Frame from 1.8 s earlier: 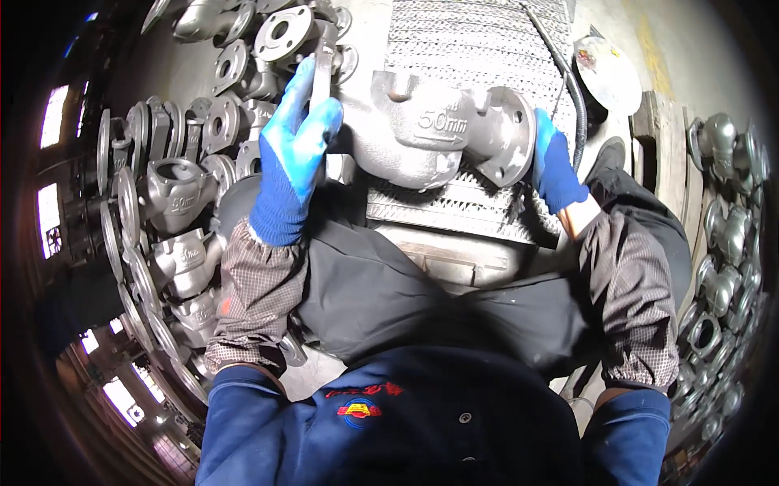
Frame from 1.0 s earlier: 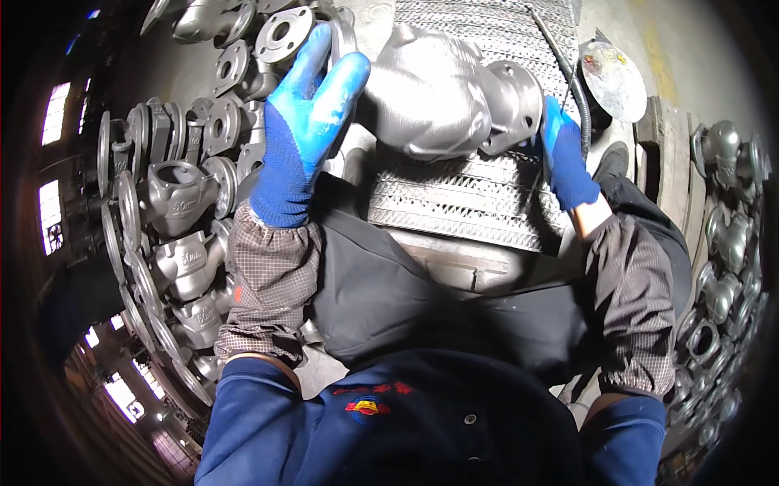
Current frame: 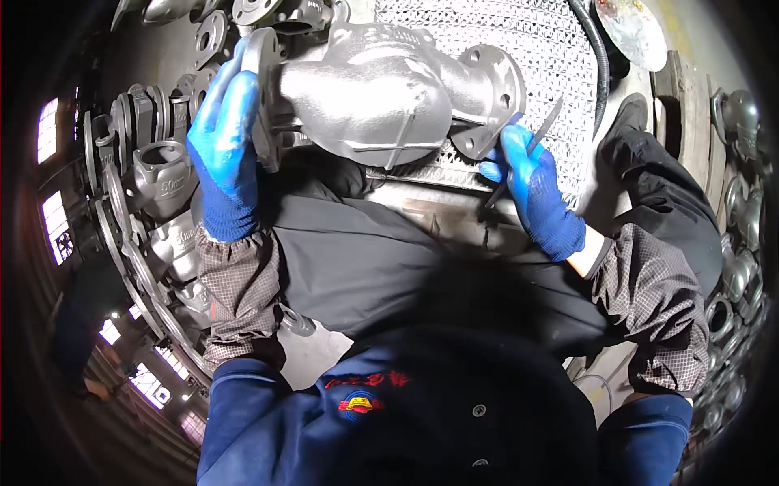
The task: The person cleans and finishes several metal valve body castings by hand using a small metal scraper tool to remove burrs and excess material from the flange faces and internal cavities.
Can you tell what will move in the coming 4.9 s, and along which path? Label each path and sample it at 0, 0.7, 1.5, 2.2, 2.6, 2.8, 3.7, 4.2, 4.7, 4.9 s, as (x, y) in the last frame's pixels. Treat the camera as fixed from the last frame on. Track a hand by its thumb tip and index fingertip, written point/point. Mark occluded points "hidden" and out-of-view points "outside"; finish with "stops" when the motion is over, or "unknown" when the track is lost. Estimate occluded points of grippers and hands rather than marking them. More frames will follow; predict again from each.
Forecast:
silver flanged valve body casting: (377, 97) (373, 100) (375, 103) (434, 43) (401, 52) (388, 77) (390, 62) (365, 68) (394, 71) (387, 53)
thin metal scraper blade: (529, 148) (513, 157) (522, 139) (542, 103) (552, 83) (547, 93) (579, 45) (533, 36) (483, 35) (526, 18)
left hand: (253, 87)/(254, 53) (243, 112)/(245, 82) (253, 99)/(253, 71) (378, 95)/outside (324, 104)/(286, 23) (299, 96)/(265, 23) (275, 54)/(261, 10) (289, 66)/(294, 22) (351, 5)/outside (311, 14)/(328, 28)
right hand: (508, 127)/(493, 137) (492, 165)/(487, 179) (499, 135)/(488, 145) (544, 52)/(536, 64) (535, 67)/(517, 89) (529, 77)/(518, 103) (552, 37)/(525, 45) (482, 27)/(445, 25) (426, 64)/(406, 39) (483, 12)/(437, 39)

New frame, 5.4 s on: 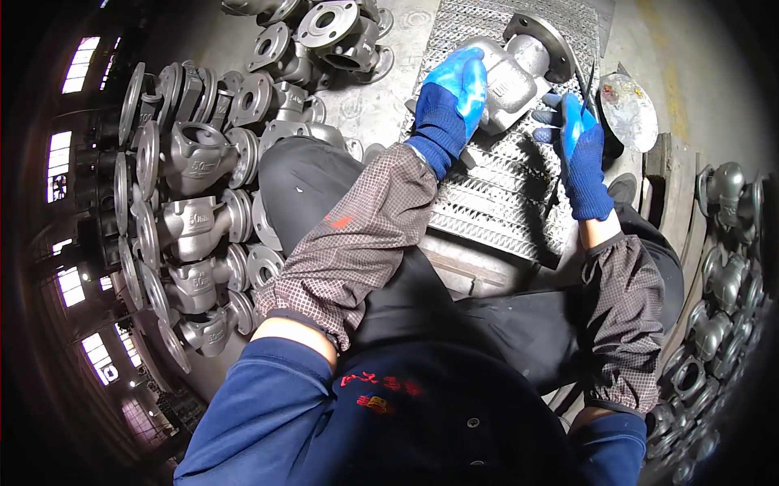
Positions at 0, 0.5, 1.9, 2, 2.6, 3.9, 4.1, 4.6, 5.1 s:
thin metal scraper blade: (587, 100) (591, 150) (547, 181) (540, 189) (547, 165) (527, 159) (531, 163) (529, 195) hidden
pencil grinder with black hose: (579, 79) (591, 105) (546, 130) (532, 130) (510, 153) (497, 153) (501, 151) (510, 162) (505, 163)
left hand: (476, 63)/(476, 58) (449, 47)/(470, 45) (561, 124)/(576, 138) (559, 140)/(565, 153) (514, 146)/(529, 166) (509, 164)/(503, 169) (504, 145)/(506, 173) (516, 161)/(505, 185) (509, 173)/(505, 192)
right hand: (569, 92)/(545, 99) (587, 150)/(595, 165) (535, 185)/(558, 177) (529, 190)/(534, 199) (517, 180)/(512, 197) (500, 203)/(493, 190) (501, 193)/(499, 195) (516, 192)/(518, 200) (505, 202)/(500, 202)

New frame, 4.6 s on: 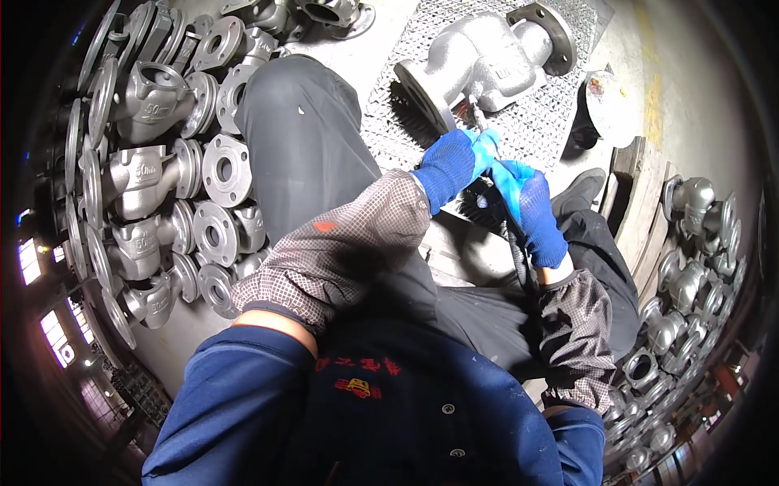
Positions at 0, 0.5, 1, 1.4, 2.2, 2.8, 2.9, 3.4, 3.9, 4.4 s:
silver flanged valve body casting: (484, 63) (484, 63) (484, 63) (484, 63) (484, 63) (484, 63) (484, 63) (464, 73) (434, 148) (484, 97)
thin metal scraper blade: (504, 168) hidden hidden hidden (508, 181) (557, 90) (489, 107) (431, 135) (560, 85) (603, 94)
pencil grinder with black hose: (484, 134) (478, 134) (476, 123) (481, 129) (508, 127) (567, 96) stops
left hand: (492, 133)/(477, 156) (484, 143)/(476, 162) (479, 134)/(483, 153) (484, 138)/(486, 162) (521, 139)/(532, 147) (368, 26)/(383, 35) (378, 41)/(403, 53) (365, 82)/(400, 89) (364, 117)/(377, 131) (420, 38)/(430, 77)
right hand: (492, 162)/(491, 171) (478, 171)/(471, 171) (475, 156)/(471, 154) (477, 164)/(472, 172) (514, 172)/(525, 168) (552, 93)/(547, 90) (500, 116)/(489, 112) (451, 148)/(452, 132) (521, 74)/(499, 84) (570, 78)/(553, 110)

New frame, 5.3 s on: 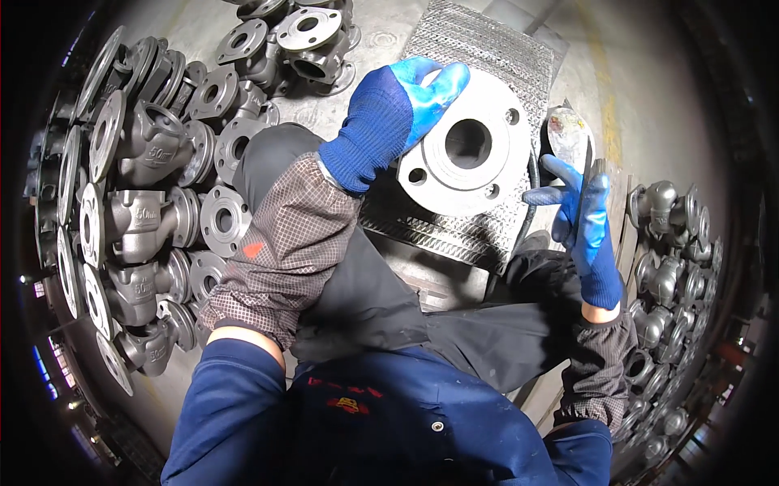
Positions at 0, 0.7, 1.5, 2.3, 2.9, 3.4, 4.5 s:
silver flanged valve body casting: (465, 143) (465, 149) (477, 159) (471, 155) (442, 108) (433, 92) (646, 265)
thin metal scraper blade: (584, 182) (538, 152) (510, 146) (579, 215) (541, 123) hidden (630, 311)
left hand: (456, 78)/(437, 79) (470, 88)/(452, 81) (485, 97)/(465, 94) (464, 83)/(453, 92) (395, 77)/(392, 82) (380, 38)/(393, 21) (660, 251)/(659, 246)
right hand: (584, 170)/(550, 164) (549, 165)/(546, 144) (530, 161)/(535, 159) (573, 134)/(556, 132) (514, 105)/(500, 115) (503, 93)/(489, 87) (668, 286)/(666, 282)

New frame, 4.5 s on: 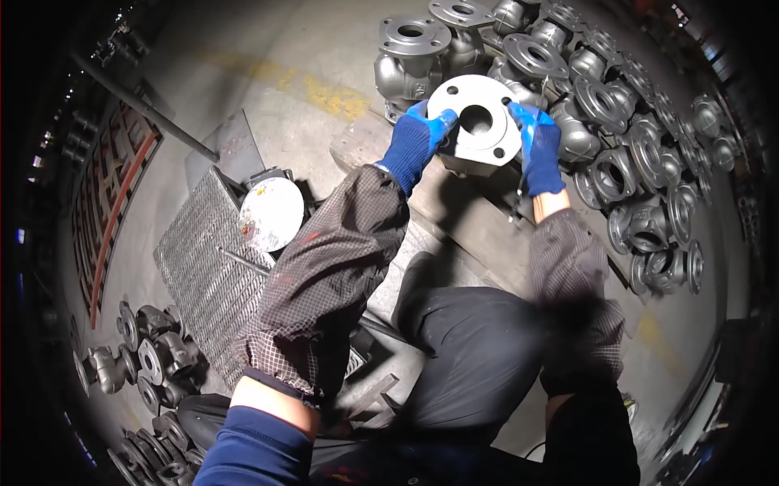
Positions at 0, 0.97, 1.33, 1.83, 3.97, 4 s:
silver flanged valve body casting: (475, 128) (478, 94) (490, 94) hidden hidden hidden
silver flanged valve body casting: (105, 369) (105, 369) (105, 369) (105, 369) (126, 383) (127, 381)
thin metal scraper blade: (523, 182) (517, 138) (534, 140) (304, 393) (164, 379) (165, 379)
left hand: (449, 111)/(449, 103) (470, 131)/(456, 145) (330, 310)/(327, 315) (168, 374)/(172, 372) (114, 392)/(91, 374) (112, 383)/(90, 368)
right hand: (514, 104)/(511, 102) (526, 65)/(514, 69) (547, 101)/(538, 99) (190, 292)/(194, 274) (132, 360)/(141, 370) (127, 362)/(134, 371)

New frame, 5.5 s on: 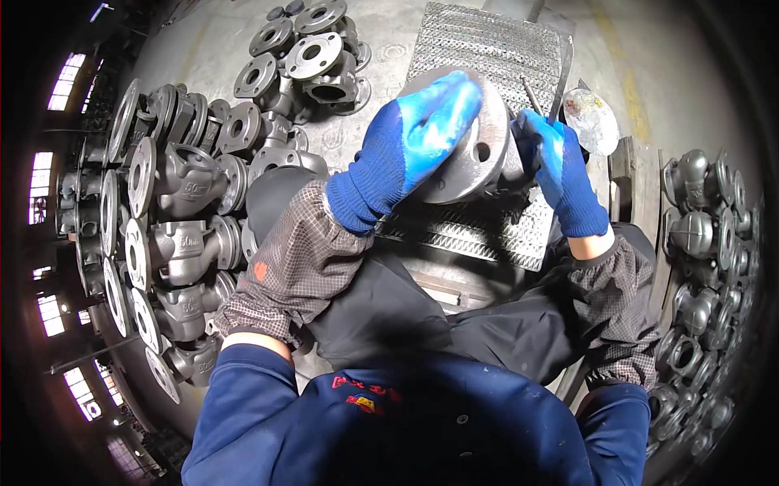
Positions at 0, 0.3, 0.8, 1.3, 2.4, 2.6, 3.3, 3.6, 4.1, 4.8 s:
silver flanged valve body casting: (475, 140) (475, 127) (492, 120) (530, 177) (513, 181) (515, 181) (531, 189) (533, 195) (532, 199) (537, 200)
thin metal scraper blade: (548, 128) (546, 114) (576, 99) (633, 153) (646, 174) (647, 170) (683, 202) (663, 215) (656, 235) hidden
left hand: (468, 109)/(461, 83) (451, 68)/(458, 65) (440, 73)/(448, 59) (522, 118)/(523, 114) (577, 242)/(573, 218) (584, 244)/(584, 219) (573, 155)/(560, 155) (583, 157)/(564, 166) (587, 165)/(570, 169) (584, 168)/(590, 148)
right hand: (523, 121)/(511, 127) (518, 121)/(506, 105) (554, 122)/(543, 113) (602, 160)/(584, 153) (619, 166)/(592, 159) (622, 165)/(591, 157) (691, 207)/(646, 189) (663, 225)/(644, 209) (665, 222)/(627, 213) (656, 246)/(627, 213)

